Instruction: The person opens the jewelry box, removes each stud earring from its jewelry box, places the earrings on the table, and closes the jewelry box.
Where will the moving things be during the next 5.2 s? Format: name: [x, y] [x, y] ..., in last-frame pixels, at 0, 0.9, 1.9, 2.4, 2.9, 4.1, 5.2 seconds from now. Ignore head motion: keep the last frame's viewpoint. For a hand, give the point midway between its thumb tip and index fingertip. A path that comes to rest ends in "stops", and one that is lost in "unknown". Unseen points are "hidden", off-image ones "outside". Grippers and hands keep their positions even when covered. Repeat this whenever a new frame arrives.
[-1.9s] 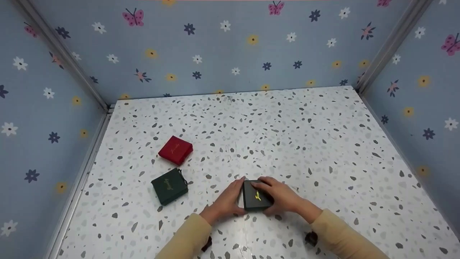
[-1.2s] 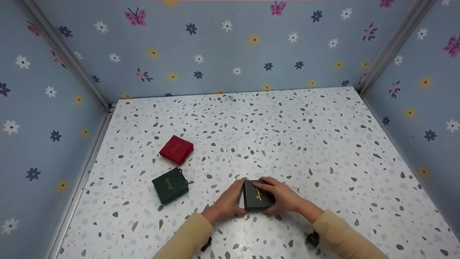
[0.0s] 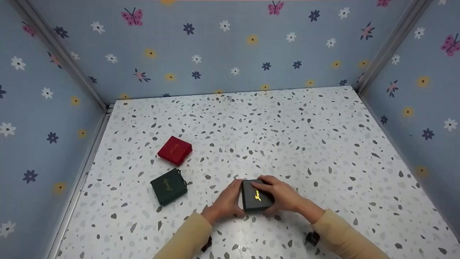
dark gray jewelry box lid with gold lettering: [257, 194] [267, 189] [287, 186] [289, 188] stops
right hand: [252, 194] [262, 190] [282, 186] [284, 190] [284, 190] [260, 185] [256, 190]

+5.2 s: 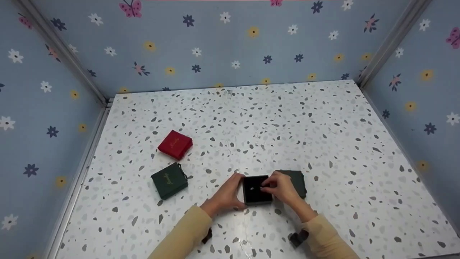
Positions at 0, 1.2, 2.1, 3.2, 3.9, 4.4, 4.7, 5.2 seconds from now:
small stud earring: [261, 188] [261, 187] [261, 168] [252, 146] [249, 145] [251, 147] [252, 148] hidden
right hand: [256, 184] [257, 184] [256, 162] [249, 141] [245, 139] [247, 141] stops

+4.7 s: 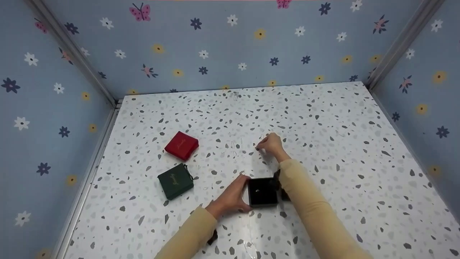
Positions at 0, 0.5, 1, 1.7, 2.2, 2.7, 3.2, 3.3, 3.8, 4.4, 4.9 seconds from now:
right hand: [253, 143] [255, 141] [257, 147] [255, 166] [254, 179] [253, 185] stops

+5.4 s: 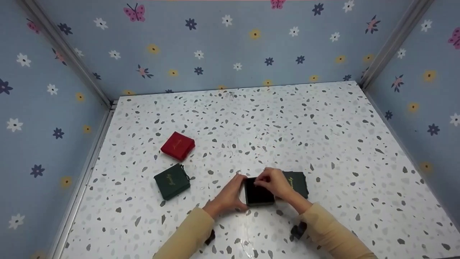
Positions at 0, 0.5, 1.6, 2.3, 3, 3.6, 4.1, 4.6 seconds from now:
small stud earring: [255, 184] [256, 171] [254, 156] [252, 156] hidden hidden hidden hidden
right hand: [250, 179] [252, 165] [249, 150] [247, 151] [247, 146] [257, 158] [267, 172] [273, 182]

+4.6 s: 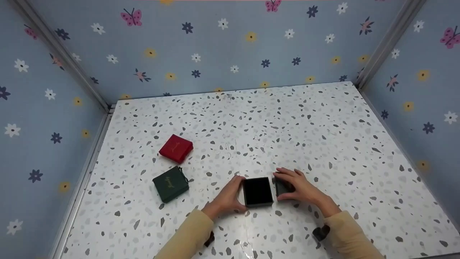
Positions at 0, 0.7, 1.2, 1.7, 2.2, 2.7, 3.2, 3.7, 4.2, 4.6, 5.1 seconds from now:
dark gray jewelry box lid with gold lettering: [287, 187] [288, 187] [279, 189] [265, 191] [257, 191] [256, 191] [255, 192] [255, 192] [255, 192] [256, 191] [259, 191]
dark jewelry box base with black lining: [257, 192] [257, 192] [257, 192] [257, 192] [257, 192] hidden hidden hidden hidden hidden [252, 208]
right hand: [271, 182] [272, 185] [264, 189] [251, 192] [244, 193] [242, 192] [240, 193] [240, 194] [240, 194] [245, 186] [253, 183]

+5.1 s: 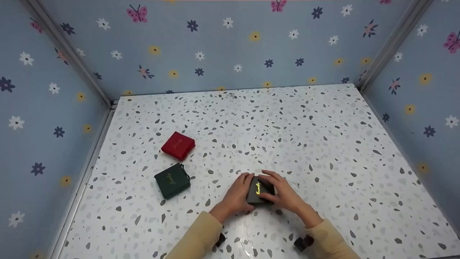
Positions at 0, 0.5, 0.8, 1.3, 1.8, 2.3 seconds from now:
dark gray jewelry box lid with gold lettering: [260, 189] [256, 188] [247, 182] [229, 169] [217, 161] [213, 157]
dark jewelry box base with black lining: [259, 202] [257, 201] [249, 196] [233, 181] [221, 173] [216, 169]
left hand: [249, 186] [245, 185] [235, 180] [219, 167] [208, 160] [203, 157]
right hand: [254, 182] [267, 178] [272, 177] [279, 170] [284, 162] unknown

